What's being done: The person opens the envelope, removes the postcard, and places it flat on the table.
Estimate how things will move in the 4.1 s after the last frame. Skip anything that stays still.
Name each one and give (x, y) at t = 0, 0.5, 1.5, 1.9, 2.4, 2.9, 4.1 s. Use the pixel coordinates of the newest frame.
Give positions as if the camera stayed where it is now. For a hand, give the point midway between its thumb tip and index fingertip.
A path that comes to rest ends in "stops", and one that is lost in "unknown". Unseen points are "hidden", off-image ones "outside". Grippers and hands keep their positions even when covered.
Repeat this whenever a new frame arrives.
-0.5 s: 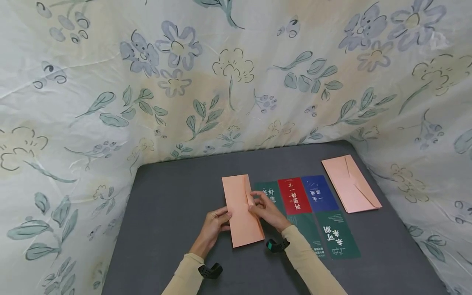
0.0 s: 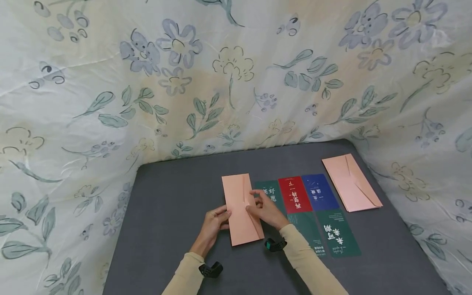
pink envelope: (242, 209) (242, 207) (241, 205) (243, 205) (239, 198) (238, 194) (302, 172)
left hand: (234, 209) (234, 208) (233, 206) (234, 207) (229, 202) (228, 200) (208, 201)
right hand: (249, 200) (249, 197) (248, 195) (247, 199) (247, 202) (255, 198) (319, 178)

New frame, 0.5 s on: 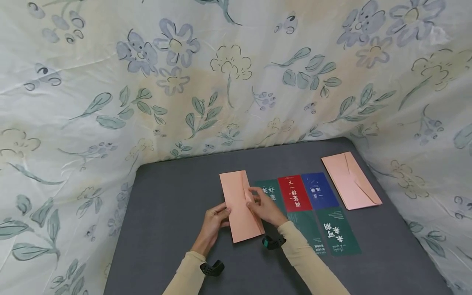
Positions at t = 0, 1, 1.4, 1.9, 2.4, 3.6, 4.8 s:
pink envelope: (241, 206) (240, 205) (242, 204) (238, 197) (237, 194) (301, 171) (348, 177)
left hand: (233, 207) (233, 205) (233, 207) (229, 201) (227, 200) (208, 200) (229, 206)
right hand: (248, 197) (247, 194) (246, 198) (247, 201) (254, 197) (318, 176) (367, 182)

